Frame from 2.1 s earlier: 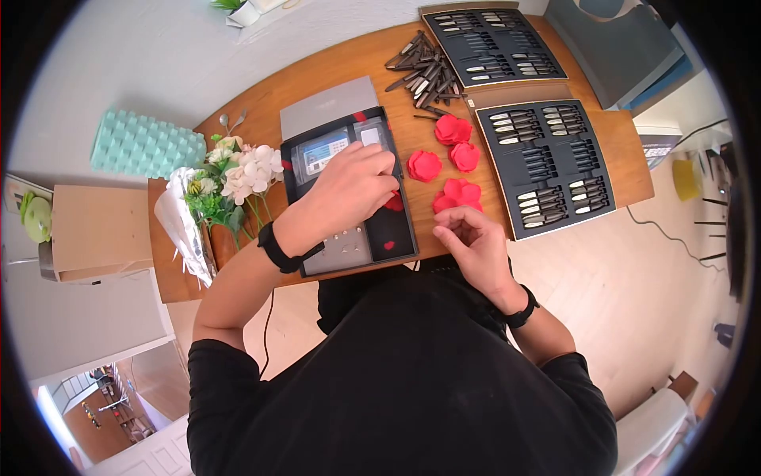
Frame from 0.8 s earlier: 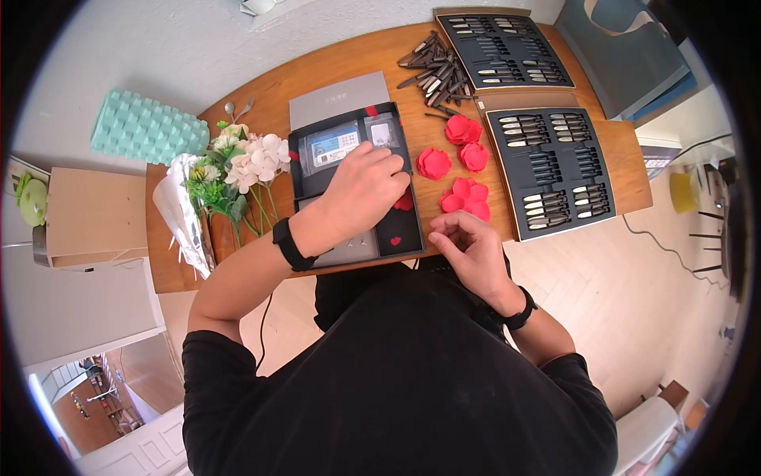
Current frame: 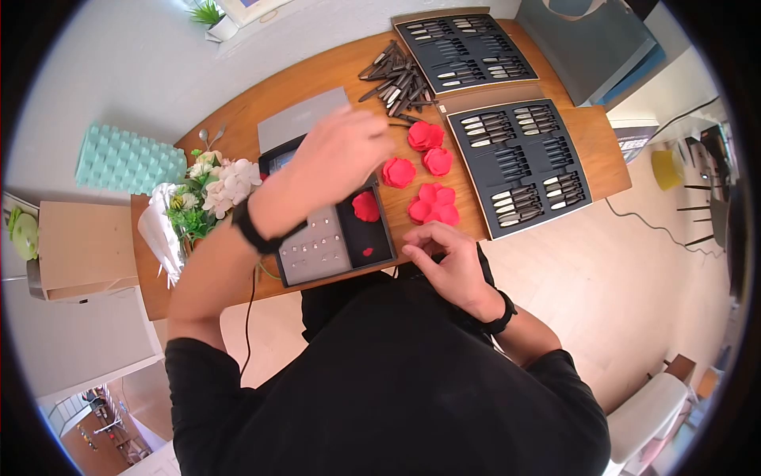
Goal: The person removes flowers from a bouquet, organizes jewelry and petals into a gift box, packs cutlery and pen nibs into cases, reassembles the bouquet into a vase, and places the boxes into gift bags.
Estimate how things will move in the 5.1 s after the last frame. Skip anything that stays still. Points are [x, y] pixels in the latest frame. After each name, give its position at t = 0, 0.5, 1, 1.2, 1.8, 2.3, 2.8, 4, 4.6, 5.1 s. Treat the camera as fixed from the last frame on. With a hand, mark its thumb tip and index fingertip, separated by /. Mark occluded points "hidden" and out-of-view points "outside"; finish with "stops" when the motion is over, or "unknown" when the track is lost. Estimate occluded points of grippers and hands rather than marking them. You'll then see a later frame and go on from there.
red fabric flower: [424, 136] [424, 136] [427, 138] [427, 137] [426, 144] [423, 135] [381, 150] [358, 209] stops
left hand: [382, 156]/[385, 150] [410, 131]/[424, 121] [415, 133]/[421, 123] [423, 135]/[439, 123] [428, 135]/[437, 132] [414, 130]/[420, 126] [375, 156]/[379, 144] [346, 212]/[343, 206] [346, 211]/[342, 207] [349, 222]/[339, 204]
right hand: [407, 247]/[410, 238] [441, 243]/[444, 232] [437, 242]/[439, 231] [437, 242]/[440, 231] [436, 243]/[439, 232] [433, 243]/[437, 233] [423, 242]/[426, 232] [370, 218]/[370, 204] [377, 221]/[375, 204] [378, 242]/[368, 217]

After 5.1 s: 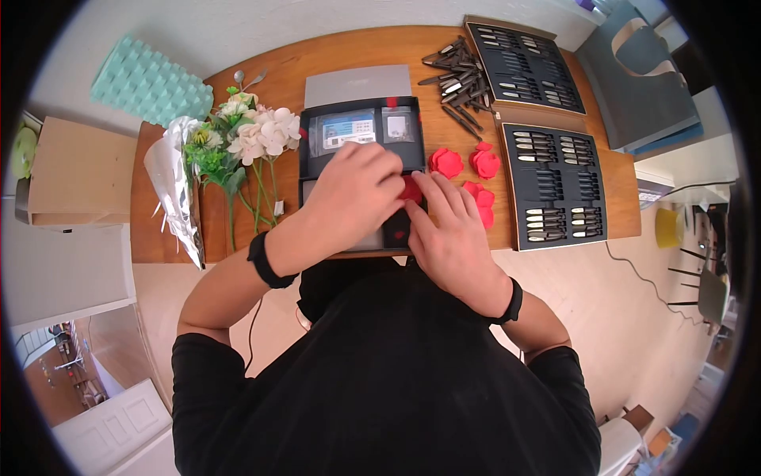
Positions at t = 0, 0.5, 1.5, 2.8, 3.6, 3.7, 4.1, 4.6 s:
black jewelry tray with earrings: [376, 228] [376, 228] [376, 228] [376, 228] [376, 228] [376, 228] [376, 228] [364, 212]
red fabric flower: [409, 188] [402, 185] [401, 186] [394, 196] stops
red fabric flower: [446, 163] [446, 163] [446, 163] [445, 163] [455, 162] [444, 171] [463, 217] [461, 222]
left hand: [395, 200]/[391, 179] [385, 264]/[385, 207] [388, 270]/[388, 210] [312, 245]/[299, 242] [314, 251]/[298, 242] [328, 246]/[312, 227] [399, 273]/[403, 242] [431, 250]/[416, 251]
right hand: [419, 227]/[416, 199] [415, 230]/[411, 195] [416, 228]/[416, 203] [461, 157]/[455, 139] [452, 170]/[452, 155] [442, 182]/[450, 169] [456, 221]/[467, 213] [455, 225]/[465, 218]

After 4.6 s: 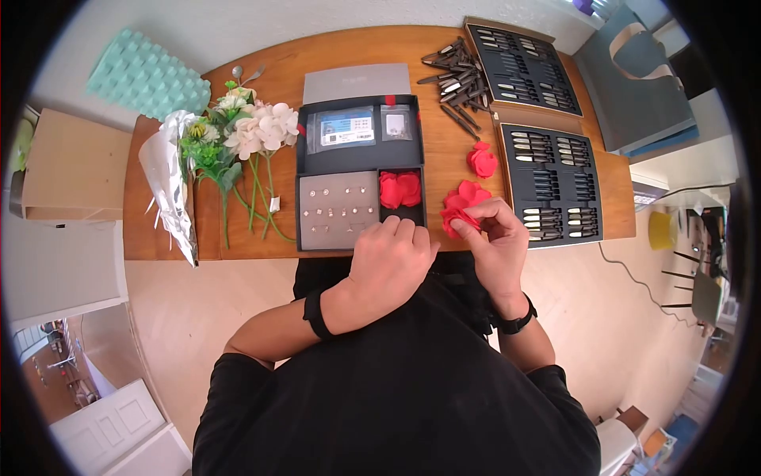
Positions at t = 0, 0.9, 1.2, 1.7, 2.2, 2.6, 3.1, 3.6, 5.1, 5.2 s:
black jewelry tray with earrings: [361, 209] [356, 216] [334, 236] [359, 238] [370, 203] [368, 196] stops
red fabric flower: [459, 220] [450, 211] [441, 208] [431, 200] [419, 224] [391, 219] [358, 219] [323, 189] [345, 193] [344, 195]
left hand: [429, 248]/[414, 249] [413, 265]/[400, 267] [364, 308]/[357, 303] [309, 299]/[317, 286] [293, 214]/[301, 203] [330, 208]/[334, 187] [345, 218]/[348, 205] [313, 193]/[319, 181] [331, 184]/[330, 183] [330, 185]/[330, 183]
right hand: [454, 222]/[464, 215] [446, 214]/[457, 207] [438, 210]/[448, 205] [429, 203]/[438, 196] [414, 227]/[422, 217] [388, 223]/[393, 211] [360, 217]/[358, 205] [376, 205]/[380, 186] [410, 195]/[414, 180] [409, 194]/[413, 179]

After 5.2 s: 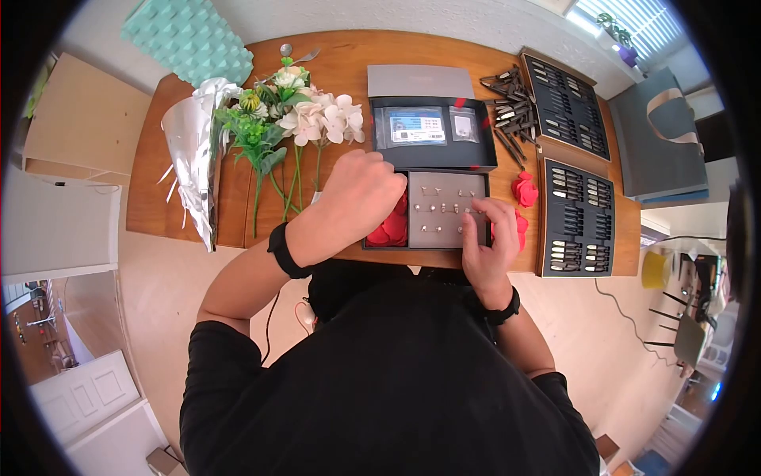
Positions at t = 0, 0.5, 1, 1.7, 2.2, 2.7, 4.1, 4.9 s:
red fabric flower: [401, 202] [396, 201] [397, 197] [386, 197] [398, 197] stops
left hand: [388, 190]/[387, 188] [387, 189]/[390, 186] [387, 188]/[395, 186] [374, 186]/[380, 182] [390, 183]/[388, 182] [395, 182]/[392, 181] [392, 211]/[394, 187] [384, 206]/[389, 184]

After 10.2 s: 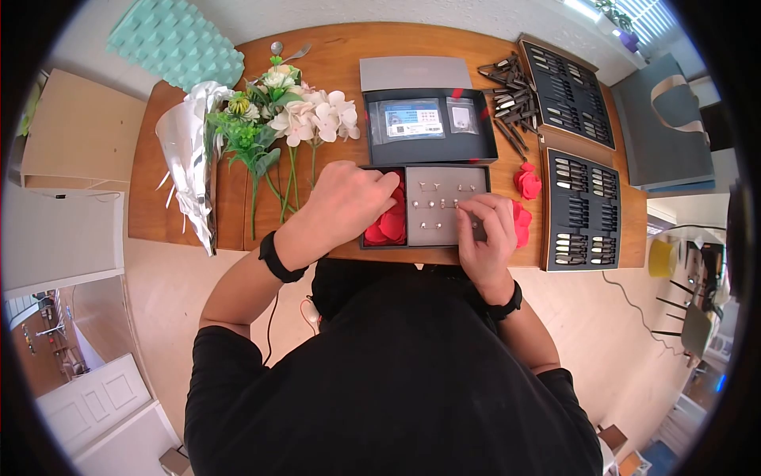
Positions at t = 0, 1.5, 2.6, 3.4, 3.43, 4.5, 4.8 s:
left hand: [390, 203]/[383, 190] [391, 201]/[382, 189] [386, 195]/[385, 190] [376, 200]/[376, 193] [371, 202]/[371, 196] [353, 225]/[347, 222] [359, 233]/[352, 227]

